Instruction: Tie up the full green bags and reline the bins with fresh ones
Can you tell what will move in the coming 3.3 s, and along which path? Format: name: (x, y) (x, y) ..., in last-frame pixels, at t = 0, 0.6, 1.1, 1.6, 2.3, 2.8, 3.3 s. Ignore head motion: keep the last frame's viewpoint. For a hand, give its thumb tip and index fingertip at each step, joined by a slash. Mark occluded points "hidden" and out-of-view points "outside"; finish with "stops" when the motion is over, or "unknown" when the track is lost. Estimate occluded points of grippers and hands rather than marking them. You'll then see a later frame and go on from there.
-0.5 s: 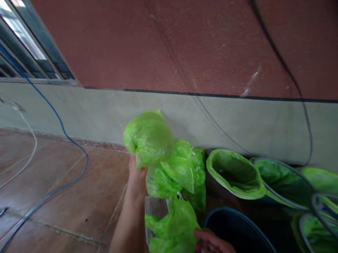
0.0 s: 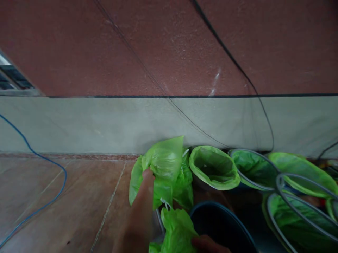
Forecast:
full green trash bag: hidden (169, 161) (169, 161) (169, 161) (179, 171) (175, 187) (169, 209)
empty green bin liner: hidden outside (252, 250) (241, 228) (278, 246) (266, 241) (257, 240)

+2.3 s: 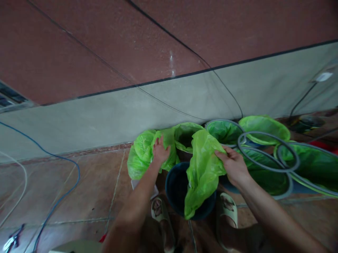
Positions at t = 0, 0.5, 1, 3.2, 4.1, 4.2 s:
full green trash bag: (166, 148) (162, 160) (158, 175) (164, 181) stops
empty green bin liner: (203, 171) (198, 170) (193, 171) (186, 152) (205, 154) (205, 154)
right hand: (213, 150)/(213, 148) (207, 155)/(208, 154) (198, 159)/(199, 157) (224, 149)/(228, 146) unknown

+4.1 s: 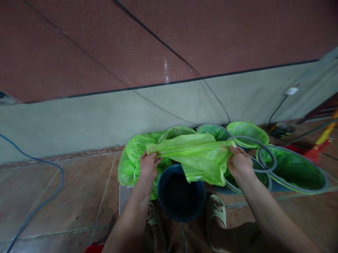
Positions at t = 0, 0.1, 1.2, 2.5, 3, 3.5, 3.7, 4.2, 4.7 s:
empty green bin liner: (195, 156) (195, 156) (180, 162) outside outside outside outside outside (178, 216)

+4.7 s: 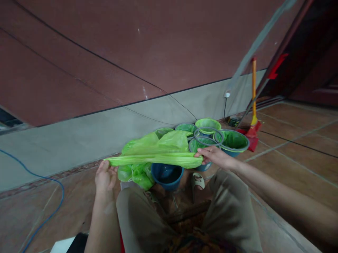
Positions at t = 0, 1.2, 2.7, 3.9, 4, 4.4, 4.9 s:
empty green bin liner: (156, 153) (168, 144) (196, 148) (226, 175) (225, 176) (210, 184) (212, 192)
right hand: (196, 151)/(195, 159) (210, 154)/(208, 151) (194, 184)/(191, 185) (181, 210)/(178, 197) (186, 208)/(181, 193) (232, 174)/(233, 168) (246, 169)/(247, 162)

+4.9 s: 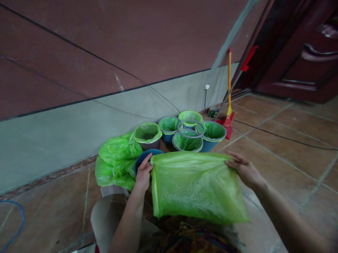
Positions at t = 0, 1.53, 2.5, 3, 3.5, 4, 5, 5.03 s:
empty green bin liner: (195, 187) (148, 168) (155, 171) (155, 167) (157, 165) stops
left hand: (153, 167)/(151, 155) (106, 166)/(105, 165) (155, 158)/(156, 162) (144, 161)/(147, 160) (151, 163)/(150, 154) (130, 168)/(131, 165) (139, 156)/(140, 156) (139, 156)/(141, 155)
right hand: (224, 161)/(225, 152) (174, 145)/(174, 146) (152, 168)/(152, 165) (165, 172)/(163, 166) (153, 159)/(154, 162) (166, 152)/(166, 152) (154, 156)/(152, 151) (152, 156)/(151, 152)

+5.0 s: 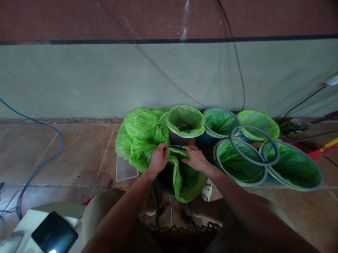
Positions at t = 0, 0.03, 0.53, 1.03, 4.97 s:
empty green bin liner: (186, 177) (186, 177) (188, 177) (189, 176) (175, 168)
left hand: (166, 151)/(168, 151) (168, 151)/(169, 151) (185, 165)/(166, 151) (185, 178)/(179, 163) (157, 181)/(159, 180)
right hand: (184, 159)/(183, 150) (183, 158)/(182, 151) (187, 148)/(187, 153) (187, 148)/(188, 152) (197, 179)/(196, 183)

